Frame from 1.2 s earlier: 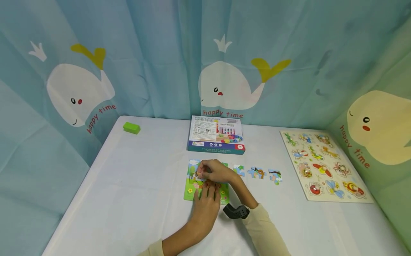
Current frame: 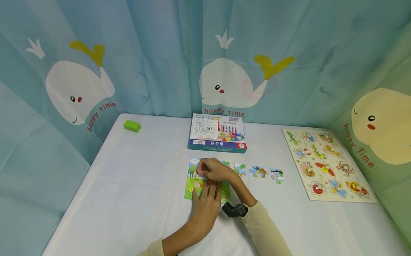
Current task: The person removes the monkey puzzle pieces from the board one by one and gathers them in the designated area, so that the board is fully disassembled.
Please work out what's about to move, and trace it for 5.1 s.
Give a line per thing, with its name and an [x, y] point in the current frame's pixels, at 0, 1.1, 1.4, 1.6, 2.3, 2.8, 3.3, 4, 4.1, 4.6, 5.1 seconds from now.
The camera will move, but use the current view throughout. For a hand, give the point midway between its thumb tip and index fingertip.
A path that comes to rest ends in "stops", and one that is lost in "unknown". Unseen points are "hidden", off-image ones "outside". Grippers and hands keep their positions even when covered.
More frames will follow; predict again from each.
jigsaw piece with house picture: [196, 175] [200, 169] [208, 162] [222, 161] [239, 186] stops
right hand: [207, 173] [213, 163] [220, 159] [233, 159] [253, 184] [254, 183] [254, 184] [252, 187] [251, 187] [251, 187] [249, 179]

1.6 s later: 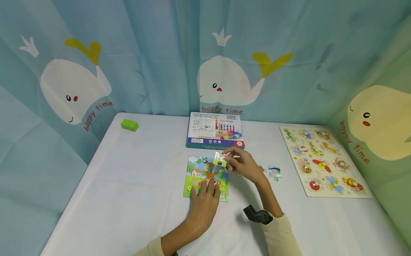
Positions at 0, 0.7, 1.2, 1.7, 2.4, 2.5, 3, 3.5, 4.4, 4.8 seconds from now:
jigsaw piece with house picture: [220, 159] [238, 184] stops
right hand: [232, 157] [251, 181] [252, 181] [252, 182] [250, 185] [249, 185] [250, 184] [247, 177] [213, 169] [214, 167]

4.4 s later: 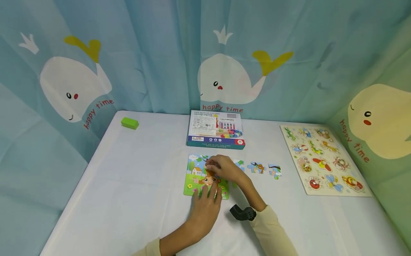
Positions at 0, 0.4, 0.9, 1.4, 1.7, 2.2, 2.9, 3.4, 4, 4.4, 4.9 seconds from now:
jigsaw piece with monkey's body and half face: [207, 175] [207, 175] [207, 174] [207, 174] [208, 173] [208, 173] [211, 173] [229, 168] [261, 184] stops
right hand: [214, 167] [215, 165] [216, 165] [216, 165] [215, 166] [215, 168] [217, 164] [239, 159] [272, 176] [272, 181] [271, 181]

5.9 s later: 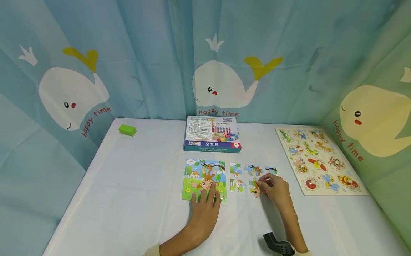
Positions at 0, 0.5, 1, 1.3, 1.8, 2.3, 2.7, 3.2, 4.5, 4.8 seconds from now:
right hand: [267, 182] [264, 185] [264, 184] [264, 184] [264, 184] [247, 174] [223, 174] stops

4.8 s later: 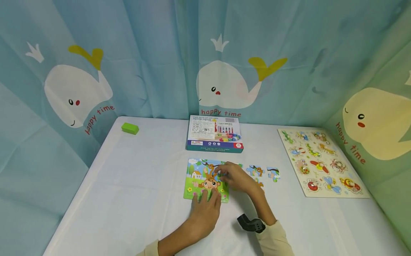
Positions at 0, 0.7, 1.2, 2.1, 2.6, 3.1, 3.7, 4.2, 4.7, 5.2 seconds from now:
jigsaw piece with monkey's ear and bush: [220, 179] [220, 179] [220, 179] [219, 174] [220, 172] [249, 173] [278, 189] stops
right hand: [226, 177] [231, 177] [229, 176] [230, 170] [232, 167] [262, 167] [290, 184] stops

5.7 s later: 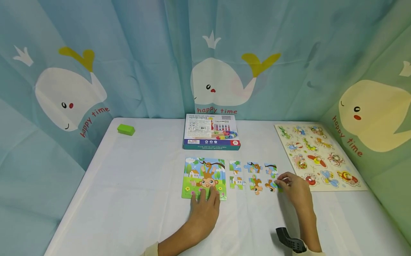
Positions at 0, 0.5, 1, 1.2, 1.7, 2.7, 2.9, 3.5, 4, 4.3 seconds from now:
right hand: [286, 181] [286, 182] [286, 181] [278, 175] [220, 171] [201, 175] stops

